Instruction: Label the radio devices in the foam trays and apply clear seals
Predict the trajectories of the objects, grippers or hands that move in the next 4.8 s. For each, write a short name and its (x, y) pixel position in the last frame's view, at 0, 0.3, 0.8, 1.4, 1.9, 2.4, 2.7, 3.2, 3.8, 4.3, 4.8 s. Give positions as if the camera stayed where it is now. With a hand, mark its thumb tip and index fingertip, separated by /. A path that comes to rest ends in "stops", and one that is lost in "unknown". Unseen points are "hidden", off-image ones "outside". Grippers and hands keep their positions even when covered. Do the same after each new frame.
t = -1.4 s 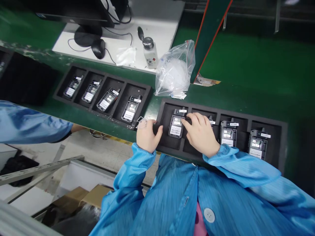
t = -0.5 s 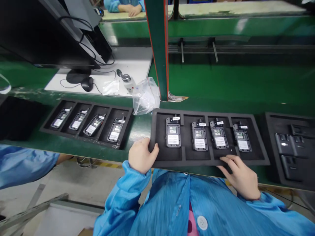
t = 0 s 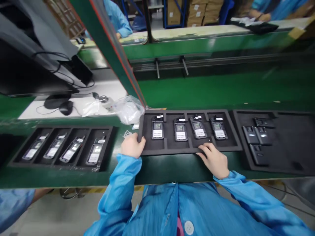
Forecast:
black foam tray with four radios: (190, 132) (195, 127) (206, 120) (197, 108) (199, 99) (196, 94) (197, 94) (199, 92) (198, 93) (175, 94) (161, 95)
bunch of clear seals: (127, 134) (125, 138) (129, 134) (146, 124) (152, 114) (84, 153) (68, 169) (80, 167) hidden hidden hidden
left hand: (143, 137)/(138, 142) (143, 139)/(136, 147) (144, 135)/(138, 143) (162, 124)/(158, 130) (163, 115)/(162, 119) (108, 144)/(106, 145) (101, 156)/(88, 159) (106, 160)/(97, 161) (108, 157)/(102, 155) (108, 154)/(102, 152) (107, 159)/(101, 160)
right hand: (200, 153)/(200, 148) (200, 149)/(199, 144) (204, 140)/(204, 135) (214, 116)/(213, 111) (212, 108)/(212, 104) (199, 108)/(201, 104) (200, 107)/(205, 102) (203, 104)/(207, 99) (205, 104)/(207, 100) (181, 104)/(182, 100) (170, 109)/(168, 100)

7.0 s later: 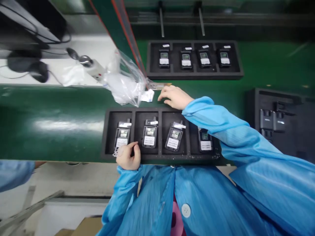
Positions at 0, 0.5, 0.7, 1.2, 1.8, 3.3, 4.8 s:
crumpled white wipe: (147, 96) (146, 95) (161, 107) (224, 138) (210, 136) (220, 133) (189, 129)
bunch of clear seals: (117, 151) (114, 151) (126, 133) (188, 130) (198, 141) (170, 132) (170, 135)
left hand: (136, 146)/(136, 143) (133, 146)/(135, 142) (143, 134)/(144, 129) (204, 141)/(201, 143) (205, 151)/(202, 146) (185, 143)/(178, 140) (185, 152)/(171, 143)
right hand: (166, 101)/(159, 100) (149, 95)/(148, 96) (159, 101)/(161, 103) (226, 135)/(226, 137) (211, 136)/(209, 135) (222, 133)/(221, 133) (189, 130)/(188, 130)

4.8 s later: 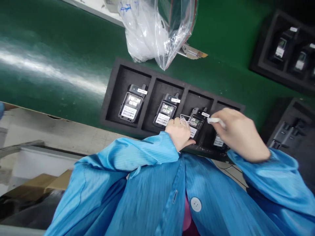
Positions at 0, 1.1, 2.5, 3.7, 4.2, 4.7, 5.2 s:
crumpled white wipe: (215, 121) (172, 112) (145, 104) (147, 77) (109, 57) stops
bunch of clear seals: (184, 121) (153, 104) (113, 98) (115, 99) (102, 108) (205, 135) (233, 130)
left hand: (196, 142)/(183, 129) (168, 120)/(157, 113) (136, 109)/(123, 105) (140, 111)/(126, 109) (132, 112)/(125, 116) (195, 149)/(178, 155) (237, 135)/(221, 150)
right hand: (214, 121)/(212, 122) (172, 112)/(170, 114) (136, 103)/(138, 104) (133, 80)/(131, 80) (128, 58)/(113, 23) (216, 136)/(212, 132) (236, 145)/(239, 145)

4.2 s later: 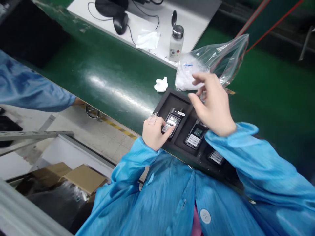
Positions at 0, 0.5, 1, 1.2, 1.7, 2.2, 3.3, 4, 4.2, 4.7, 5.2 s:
crumpled white wipe: (161, 85) (161, 85) (161, 85) (161, 85) (162, 83) (160, 81) (215, 102) stops
bunch of clear seals: (153, 119) (243, 158) (267, 160) (246, 157) (145, 77) (147, 73) (236, 107) (246, 139) (235, 148) (235, 162) (234, 161)
clear rectangular seal: hidden hidden (266, 172) (268, 175) (295, 175) (294, 170) (286, 165) (296, 167) (277, 178) (256, 169) (252, 165)
left hand: (173, 126)/(165, 128) (240, 166)/(215, 170) (273, 164)/(254, 178) (249, 144)/(250, 158) (166, 89)/(155, 85) (162, 85)/(156, 83) (246, 126)/(235, 124) (256, 156)/(254, 156) (246, 165)/(244, 163) (245, 174)/(240, 170) (239, 172)/(247, 169)
right hand: (192, 95)/(190, 77) (250, 163)/(245, 158) (269, 178)/(274, 177) (272, 185)/(286, 187) (301, 181)/(311, 184) (304, 179)/(306, 181) (298, 173)/(296, 176) (301, 174)/(298, 176) (286, 178)/(284, 179) (263, 171)/(261, 171) (260, 166)/(258, 167)

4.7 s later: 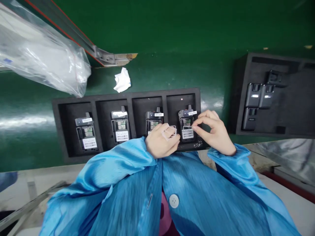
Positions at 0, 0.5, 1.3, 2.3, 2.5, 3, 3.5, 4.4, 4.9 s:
bunch of clear seals: (170, 132) (172, 130) (173, 130) (173, 122) (155, 126) (133, 140) (135, 145) (132, 151) (104, 139)
clear rectangular seal: hidden hidden hidden hidden hidden hidden hidden (145, 150) (151, 128)
left hand: (179, 140)/(178, 137) (179, 139)/(186, 131) (180, 140)/(185, 129) (183, 134)/(183, 121) (174, 139)/(175, 130) (132, 157)/(136, 165) (126, 154)/(130, 161) (124, 146)/(141, 148) (120, 146)/(132, 147)
right hand: (193, 126)/(193, 127) (193, 121)/(193, 122) (199, 127)/(199, 122) (192, 131)/(192, 120) (193, 132)/(192, 121) (194, 132)/(194, 121) (193, 136)/(191, 128) (152, 154)/(147, 155) (156, 130)/(157, 131)

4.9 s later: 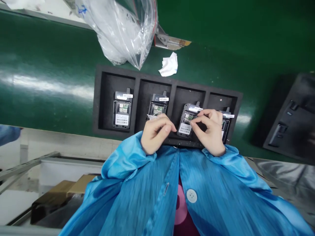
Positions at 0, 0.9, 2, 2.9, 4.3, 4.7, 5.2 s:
bunch of clear seals: (153, 117) (171, 122) (173, 116) (174, 117) (146, 136) (106, 120) (137, 125)
clear rectangular seal: (188, 119) (189, 119) (190, 120) (190, 120) (177, 119) hidden hidden
clear rectangular seal: hidden hidden hidden hidden (163, 131) (155, 111) (157, 111)
left hand: (171, 127)/(176, 131) (183, 135)/(186, 122) (188, 131)/(187, 115) (189, 129)/(187, 114) (135, 131)/(157, 129) (124, 124)/(137, 128) (152, 127)/(154, 115)
right hand: (194, 122)/(193, 124) (198, 118)/(196, 118) (197, 128)/(195, 117) (194, 128)/(195, 117) (170, 135)/(169, 134) (161, 112)/(162, 114) (163, 108)/(164, 109)

